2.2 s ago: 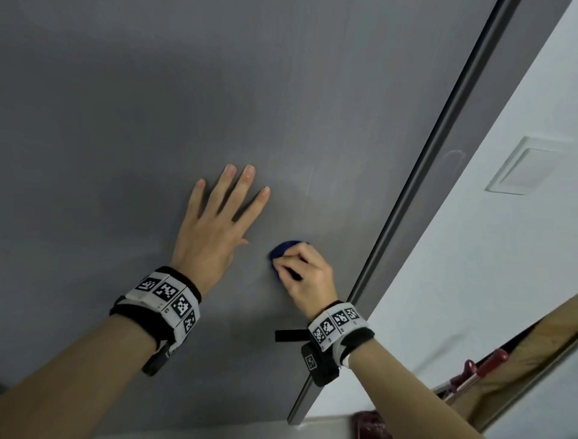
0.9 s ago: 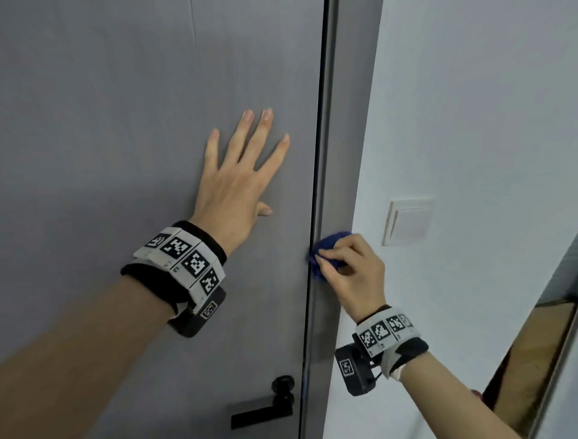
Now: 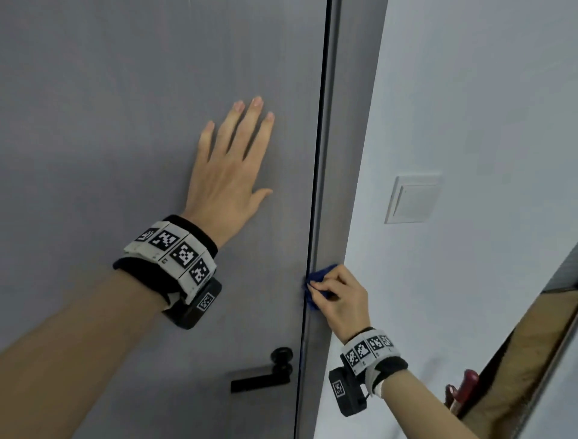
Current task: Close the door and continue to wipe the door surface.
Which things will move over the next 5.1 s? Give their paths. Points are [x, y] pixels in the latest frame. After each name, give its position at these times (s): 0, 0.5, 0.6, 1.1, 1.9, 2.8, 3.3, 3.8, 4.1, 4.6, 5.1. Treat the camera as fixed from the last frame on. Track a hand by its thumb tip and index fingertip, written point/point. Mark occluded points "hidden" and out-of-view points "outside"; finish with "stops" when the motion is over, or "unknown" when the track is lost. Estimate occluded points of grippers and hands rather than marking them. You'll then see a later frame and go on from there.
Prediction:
dark blue cloth: [319, 282] [319, 312] [320, 295] [339, 198] [304, 310] [239, 350] [185, 380] [257, 393] [199, 407] [291, 386] [309, 431]
left hand: [263, 193]/[263, 117] [261, 239]/[266, 188] [258, 239]/[266, 198] [240, 171]/[250, 142] [200, 300]/[211, 264] [158, 350]/[160, 321] [146, 367]/[144, 339] [168, 391]/[160, 369] [148, 407]/[146, 383] [207, 404]/[202, 381] [242, 399]/[246, 384]
right hand: [312, 285]/[313, 288] [320, 313]/[320, 314] [322, 294]/[324, 294] [356, 179]/[356, 179] [320, 291]/[318, 293] [221, 368]/[228, 334] [178, 409]/[168, 382] [237, 409]/[245, 382] [191, 437]/[186, 412] [288, 402]/[282, 388] [311, 434]/[303, 433]

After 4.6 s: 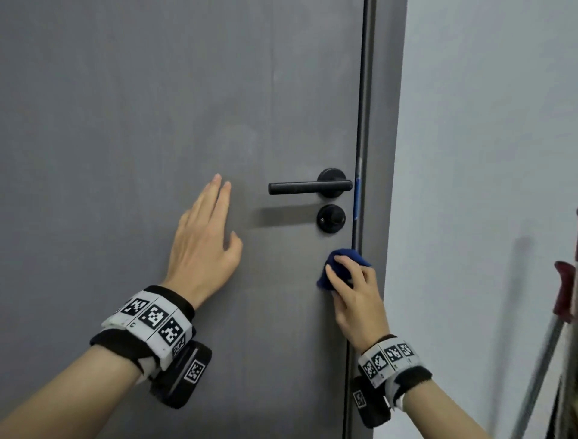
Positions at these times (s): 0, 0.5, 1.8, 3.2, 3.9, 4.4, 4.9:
dark blue cloth: [341, 269] [386, 283] [348, 177] [218, 123] [361, 54] [280, 30] [188, 181]
left hand: [230, 237]/[226, 186] [286, 203]/[292, 181] [257, 183]/[283, 163] [120, 96]/[149, 85] [254, 22]/[263, 28] [126, 50]/[148, 20] [114, 81]/[147, 37]
right hand: [339, 298]/[330, 271] [389, 295]/[379, 281] [348, 189]/[350, 163] [215, 130]/[214, 122] [373, 55]/[367, 39] [281, 31]/[288, 21] [186, 185]/[181, 178]

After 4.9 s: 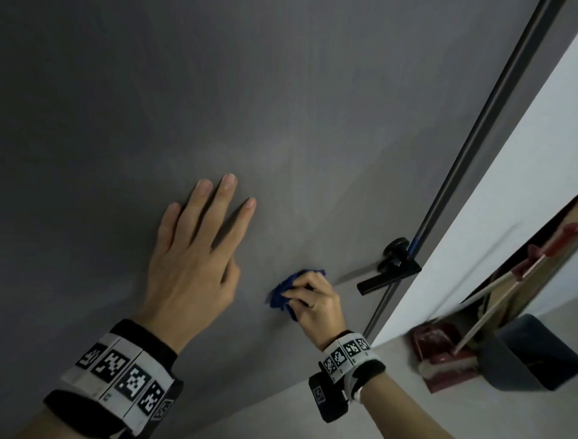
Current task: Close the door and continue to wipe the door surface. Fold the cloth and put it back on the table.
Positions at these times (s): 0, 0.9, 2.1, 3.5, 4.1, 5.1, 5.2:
dark blue cloth: [291, 291] [319, 287] [490, 288] outside hidden hidden hidden
left hand: [220, 254]/[239, 198] [236, 270]/[254, 213] [385, 297]/[378, 281] outside unknown
right hand: [289, 293]/[285, 290] [329, 288]/[324, 280] [508, 272]/[496, 268] outside unknown

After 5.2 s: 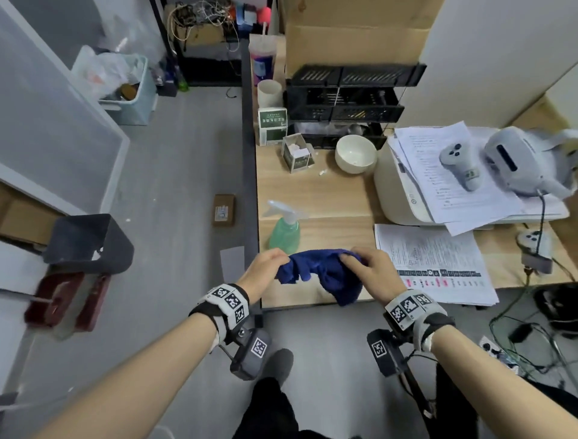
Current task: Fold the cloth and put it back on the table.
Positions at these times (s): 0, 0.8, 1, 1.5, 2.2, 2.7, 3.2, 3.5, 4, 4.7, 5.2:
dark blue cloth: [322, 271] [318, 267] [315, 275] [302, 276] [317, 284] [306, 290] [304, 271] [302, 273] [309, 275] [316, 280] [346, 269]
left hand: [284, 261]/[283, 269] [278, 266]/[275, 260] [268, 281]/[261, 272] [258, 293]/[257, 285] [256, 297]/[243, 287] [272, 311]/[262, 307] [265, 297]/[263, 294] [261, 292]/[267, 284] [277, 306]/[276, 305] [278, 287]/[280, 273] [347, 254]/[340, 244]
right hand: [340, 255]/[352, 273] [339, 291]/[334, 282] [334, 277]/[340, 279] [349, 255]/[347, 249] [366, 276]/[360, 267] [320, 269]/[324, 264] [325, 243]/[331, 242] [327, 255]/[336, 253] [329, 243]/[334, 235] [343, 296]/[340, 255] [369, 275]/[367, 259]

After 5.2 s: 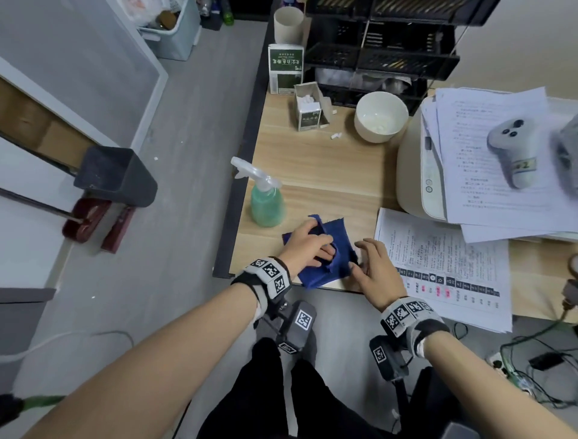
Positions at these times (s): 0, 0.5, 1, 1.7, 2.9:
dark blue cloth: [325, 253] [317, 245] [315, 235] [329, 229] [280, 245]
green spray bottle: [266, 201] [266, 201] [266, 201] [266, 201] [278, 171]
left hand: [326, 238]/[324, 225] [276, 271]/[295, 254] [281, 270]/[292, 254] [301, 229]/[307, 213] [254, 280]/[275, 256]
right hand: [351, 266]/[355, 247] [328, 268]/[326, 252] [332, 279]/[331, 269] [358, 230]/[359, 223] [283, 147]/[291, 152]

